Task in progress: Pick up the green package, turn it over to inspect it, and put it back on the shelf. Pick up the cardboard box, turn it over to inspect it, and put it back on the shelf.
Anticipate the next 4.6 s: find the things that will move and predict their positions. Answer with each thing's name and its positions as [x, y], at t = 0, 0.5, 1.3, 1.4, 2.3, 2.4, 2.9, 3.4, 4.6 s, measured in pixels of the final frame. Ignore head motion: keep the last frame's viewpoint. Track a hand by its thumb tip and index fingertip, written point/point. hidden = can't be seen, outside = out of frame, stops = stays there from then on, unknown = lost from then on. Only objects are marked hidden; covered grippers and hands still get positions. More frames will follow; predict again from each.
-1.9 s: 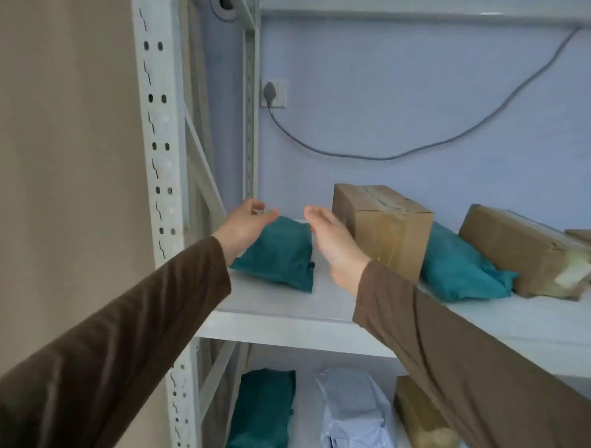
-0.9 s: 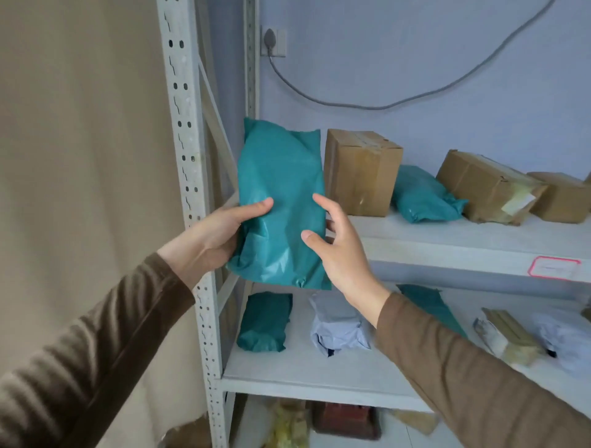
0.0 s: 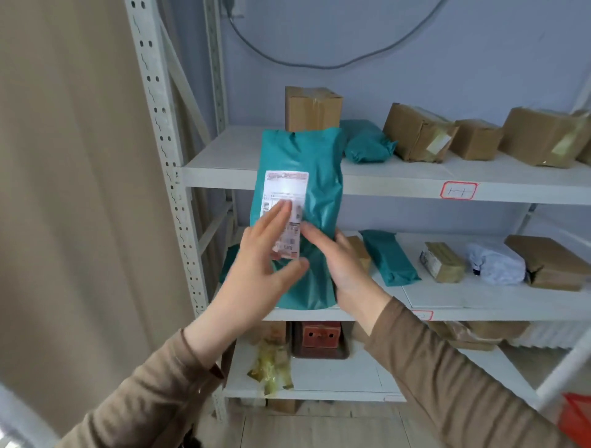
green plastic mailer package: [299, 214] [269, 192] [241, 127] [239, 132] [237, 137] stops
large cardboard box: [313, 110] [313, 110] [313, 110] [313, 110] [310, 122] [309, 119] [329, 116] [362, 224] [352, 237]
left hand: [304, 257]/[288, 199] [268, 216]/[254, 194] [229, 143]/[218, 130] [230, 145]/[218, 134] [304, 90]/[308, 101] [304, 92]/[308, 102] [311, 117]/[315, 95] [342, 277]/[345, 230] [298, 274]/[320, 268]
right hand: [301, 225]/[298, 216] [294, 200]/[285, 199] [259, 142]/[253, 130] [256, 144]/[251, 134] [328, 92]/[324, 105] [329, 94]/[323, 105] [362, 125]/[360, 122] [443, 278]/[416, 259] [372, 286]/[379, 238]

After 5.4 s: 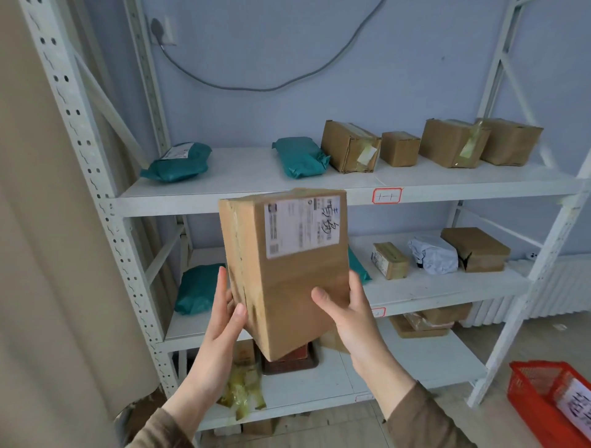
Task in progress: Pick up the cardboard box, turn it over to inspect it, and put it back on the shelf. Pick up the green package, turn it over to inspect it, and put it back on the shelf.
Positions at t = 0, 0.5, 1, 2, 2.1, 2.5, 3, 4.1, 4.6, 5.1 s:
large cardboard box: [286, 268] [279, 234] [259, 142] [242, 152] stops
long green plastic mailer package: [301, 156] [301, 156] [301, 156] [301, 156] [301, 156] [305, 156] [350, 173] [427, 246] [428, 254] [366, 205]
left hand: [250, 301]/[228, 266] [236, 274]/[243, 256] [222, 135]/[240, 143] [247, 98]/[239, 85] [274, 102]/[270, 88] [304, 147]/[298, 156] [327, 164]/[328, 167] [450, 264]/[429, 228] [434, 258]/[417, 240] [378, 211]/[368, 203]
right hand: [311, 288]/[332, 258] [313, 274]/[326, 256] [290, 145]/[294, 138] [304, 127]/[308, 119] [316, 131]/[322, 124] [314, 164]/[318, 154] [379, 190]/[377, 149] [446, 249]/[426, 248] [455, 247]/[432, 249] [430, 230]/[410, 210]

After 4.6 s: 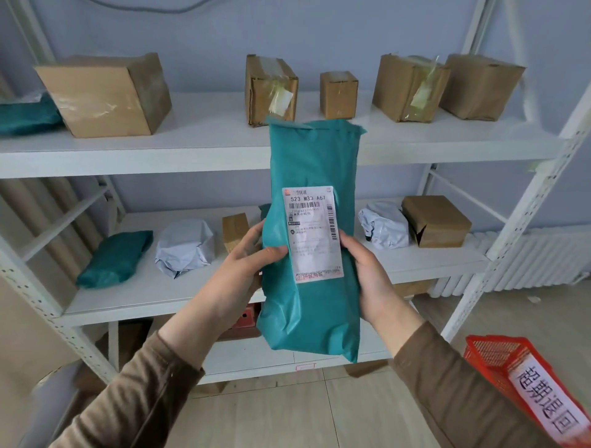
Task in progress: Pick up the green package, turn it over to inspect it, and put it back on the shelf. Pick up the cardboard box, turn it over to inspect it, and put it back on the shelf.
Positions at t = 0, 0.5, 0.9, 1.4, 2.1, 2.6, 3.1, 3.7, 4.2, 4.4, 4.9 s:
long green plastic mailer package: [312, 238] [239, 168] [215, 83] [208, 103] stops
worn taped cardboard box: [272, 89] [272, 89] [272, 89] [272, 89] [271, 89] [303, 63] [361, 203] [364, 213] [334, 213] [335, 210] [335, 194]
left hand: [285, 250]/[285, 221] [231, 181]/[228, 168] [200, 70]/[197, 74] [195, 106]/[190, 95] [268, 67]/[271, 83] [293, 96]/[282, 66] [351, 239]/[333, 201] [342, 213]/[360, 214] [303, 226]/[331, 222] [310, 222]/[327, 220] [361, 244]/[309, 199]
right hand: [333, 232]/[311, 232] [272, 212]/[290, 179] [232, 123]/[243, 93] [215, 117]/[221, 108] [284, 68]/[286, 90] [329, 81]/[331, 90] [416, 236]/[379, 232] [399, 251]/[394, 221] [357, 284]/[382, 223] [359, 282]/[401, 214] [339, 254]/[384, 192]

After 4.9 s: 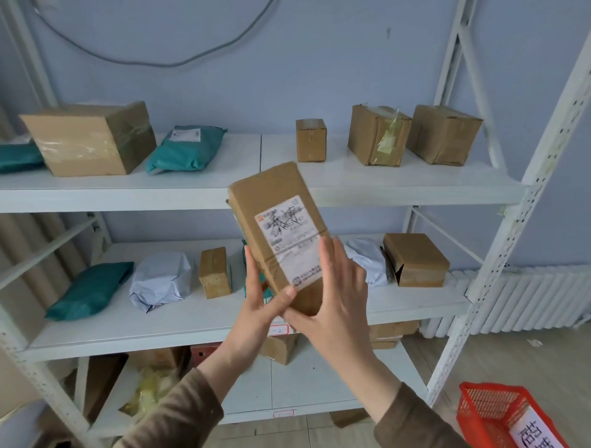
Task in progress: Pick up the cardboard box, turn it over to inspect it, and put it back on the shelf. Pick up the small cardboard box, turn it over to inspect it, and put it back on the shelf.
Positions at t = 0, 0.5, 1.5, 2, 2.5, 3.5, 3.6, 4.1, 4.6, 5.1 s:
worn taped cardboard box: [282, 238] [277, 153] [252, 140] stops
small cardboard box: [311, 139] [311, 139] [311, 139] [312, 139] [324, 131] [359, 236] [364, 237] [366, 240] [395, 219] [383, 150]
left hand: [299, 290]/[257, 242] [263, 165]/[255, 175] [242, 96]/[233, 82] [305, 114]/[293, 120] [321, 122]/[317, 129] [334, 235]/[341, 230] [340, 234]/[346, 239] [341, 241]/[357, 235] [378, 220]/[387, 218] [389, 142]/[371, 142]
right hand: [277, 300]/[326, 238] [299, 185]/[299, 177] [287, 122]/[291, 125] [330, 121]/[341, 124] [338, 116]/[335, 129] [395, 236]/[365, 237] [390, 229]/[378, 231] [370, 271]/[401, 228] [403, 253]/[433, 204] [386, 160]/[398, 134]

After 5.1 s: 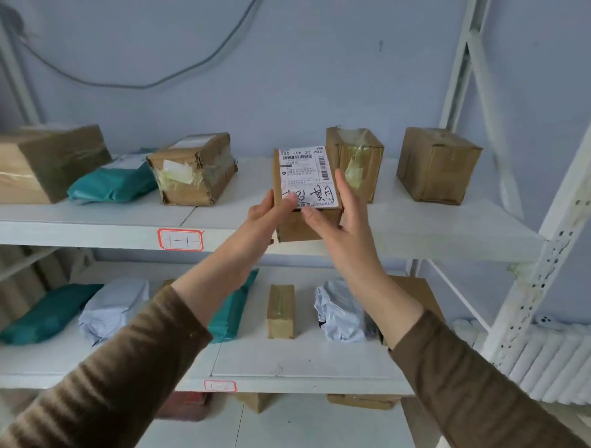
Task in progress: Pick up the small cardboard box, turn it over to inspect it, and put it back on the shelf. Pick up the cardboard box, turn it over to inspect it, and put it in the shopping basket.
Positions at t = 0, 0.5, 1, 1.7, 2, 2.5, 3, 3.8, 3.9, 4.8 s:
small cardboard box: [307, 192] [269, 173] stops
cardboard box with yellowish tape and handwriting: [356, 161] [356, 161] [356, 161] [353, 163] [368, 156] [433, 286] [424, 349] [363, 353] [364, 353] [401, 304]
left hand: [296, 186]/[296, 181] [261, 166]/[262, 170] [275, 144]/[259, 119] [346, 142]/[354, 153] [355, 155]/[358, 149] [417, 364]/[406, 315] [382, 368]/[384, 342] [318, 356]/[341, 348] [319, 352]/[343, 346] [375, 329]/[382, 307]
right hand: [303, 207]/[334, 171] [278, 171]/[283, 164] [295, 149]/[299, 123] [373, 134]/[369, 152] [398, 152]/[391, 159] [553, 368]/[465, 338] [542, 399]/[458, 376] [415, 439]/[418, 376] [416, 436]/[413, 378] [474, 365]/[455, 324]

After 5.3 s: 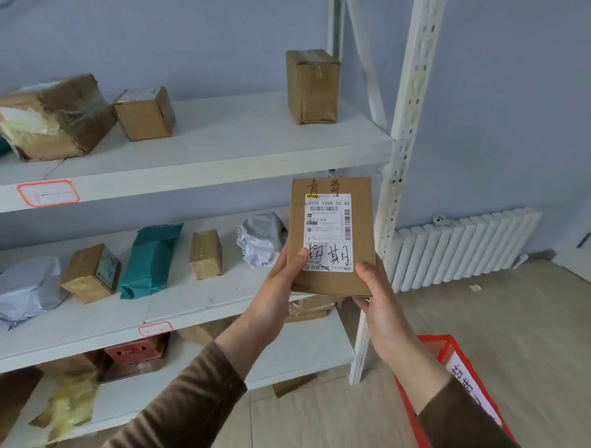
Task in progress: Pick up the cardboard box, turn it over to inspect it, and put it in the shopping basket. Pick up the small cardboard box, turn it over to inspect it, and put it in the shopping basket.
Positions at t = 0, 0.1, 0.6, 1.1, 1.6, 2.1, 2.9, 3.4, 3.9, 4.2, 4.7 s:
cardboard box with yellowish tape and handwriting: [331, 236] [351, 244] [443, 289] [516, 325] [518, 319] [492, 333] [437, 380] [417, 380] [422, 377] stops
left hand: [310, 248]/[310, 233] [330, 257]/[333, 244] [420, 295]/[423, 285] [502, 331]/[496, 320] [512, 325]/[498, 318] [505, 337]/[475, 335] [439, 392]/[430, 395] [418, 396]/[417, 406] [428, 392]/[433, 399] [436, 344]/[435, 345] [405, 247]/[400, 244]
right hand: [352, 263]/[356, 238] [372, 272]/[375, 251] [470, 317]/[465, 310] [559, 352]/[542, 339] [555, 333]/[537, 332] [513, 338]/[512, 345] [454, 386]/[452, 387] [434, 390]/[430, 387] [443, 383]/[440, 378] [449, 339]/[445, 335] [436, 234]/[429, 232]

